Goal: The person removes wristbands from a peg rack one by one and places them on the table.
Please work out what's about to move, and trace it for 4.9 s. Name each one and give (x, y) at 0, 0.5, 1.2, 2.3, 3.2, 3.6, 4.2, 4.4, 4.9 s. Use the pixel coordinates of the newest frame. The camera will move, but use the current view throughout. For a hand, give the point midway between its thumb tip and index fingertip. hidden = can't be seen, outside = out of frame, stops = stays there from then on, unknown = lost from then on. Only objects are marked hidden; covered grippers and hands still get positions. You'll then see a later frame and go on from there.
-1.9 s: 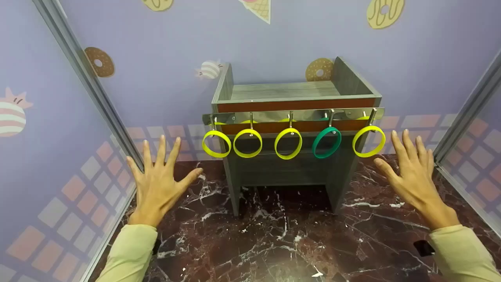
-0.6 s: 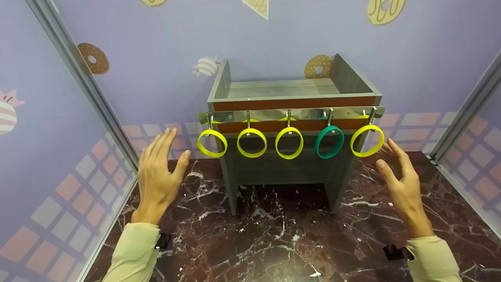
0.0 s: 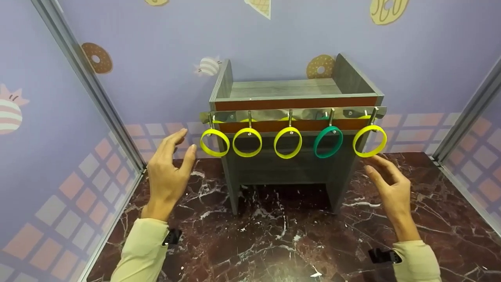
yellow wristband: (215, 143) (215, 143) (213, 144) (216, 137) (194, 143) (195, 144) (195, 148) (192, 152) (194, 167)
left hand: (187, 136) (194, 135) (199, 135) (201, 133) (177, 143) (178, 146) (179, 147) (177, 152) (180, 167)
right hand: (365, 159) (354, 165) (349, 170) stops

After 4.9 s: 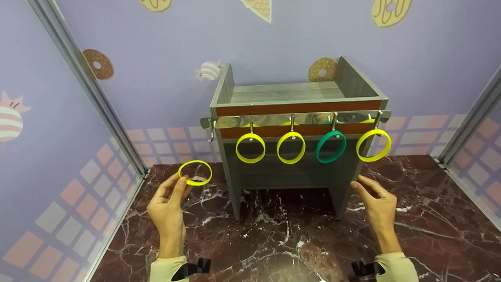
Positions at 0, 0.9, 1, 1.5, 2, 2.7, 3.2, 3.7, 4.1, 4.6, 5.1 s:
yellow wristband: (195, 173) (196, 184) (197, 186) (198, 196) (205, 208) (209, 215) (208, 216) (209, 217) (203, 218) stops
left hand: (181, 173) (186, 184) (187, 186) (189, 193) (194, 202) (198, 207) (197, 211) (196, 212) (194, 209) (199, 199) (206, 191)

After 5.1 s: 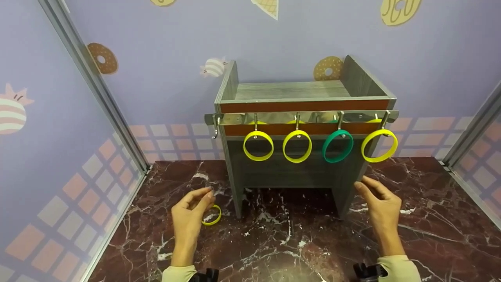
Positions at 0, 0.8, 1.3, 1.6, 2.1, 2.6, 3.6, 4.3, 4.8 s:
yellow wristband: (258, 146) (258, 146) (258, 146) (258, 146) (257, 145) (256, 143) (253, 151) (231, 167) (219, 171)
left hand: (209, 188) (233, 174) (241, 157) (246, 153) (243, 149) (241, 147) (235, 155) (216, 170) (203, 174)

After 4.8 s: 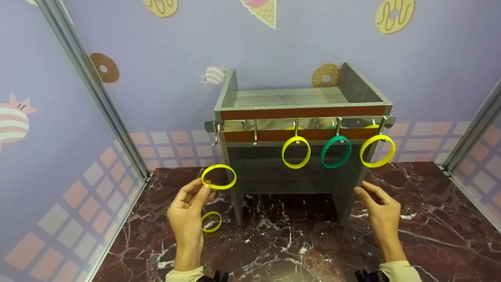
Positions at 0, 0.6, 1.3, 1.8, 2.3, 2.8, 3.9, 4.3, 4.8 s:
yellow wristband: (219, 177) (208, 181) (198, 187) (194, 197) (189, 203) (186, 211) (187, 219) stops
left hand: (204, 180) (195, 183) (186, 190) (183, 199) (178, 205) (173, 211) (174, 219) stops

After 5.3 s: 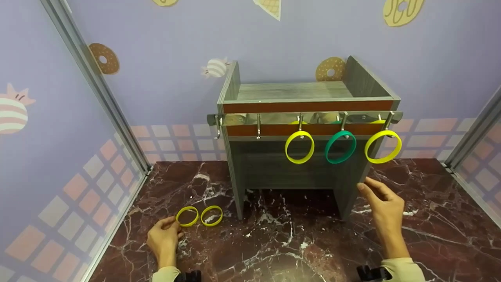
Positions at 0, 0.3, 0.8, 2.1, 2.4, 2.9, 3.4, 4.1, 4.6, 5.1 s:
yellow wristband: (384, 146) (384, 146) (384, 146) (384, 146) (384, 146) (384, 146) (384, 146) (384, 147) (388, 145) (398, 142)
left hand: (174, 216) (172, 214) (181, 197) (231, 173) stops
right hand: (359, 178) (359, 178) (359, 178) (358, 178) (359, 178) (361, 176) (379, 158) (388, 153) (395, 149) (408, 147)

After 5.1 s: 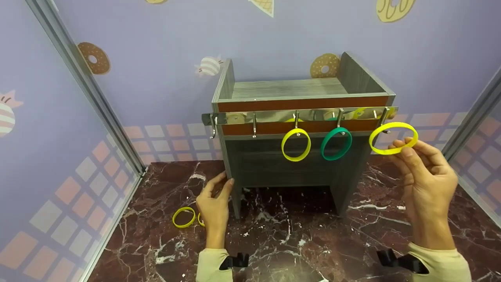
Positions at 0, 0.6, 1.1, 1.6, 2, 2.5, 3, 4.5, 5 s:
yellow wristband: (394, 138) (413, 145) (405, 157) (394, 168) (385, 178) (379, 188) (374, 195) (361, 210) (360, 212)
right hand: (404, 143) (422, 149) (413, 159) (402, 170) (393, 180) (386, 188) (381, 193) (368, 206) (368, 207)

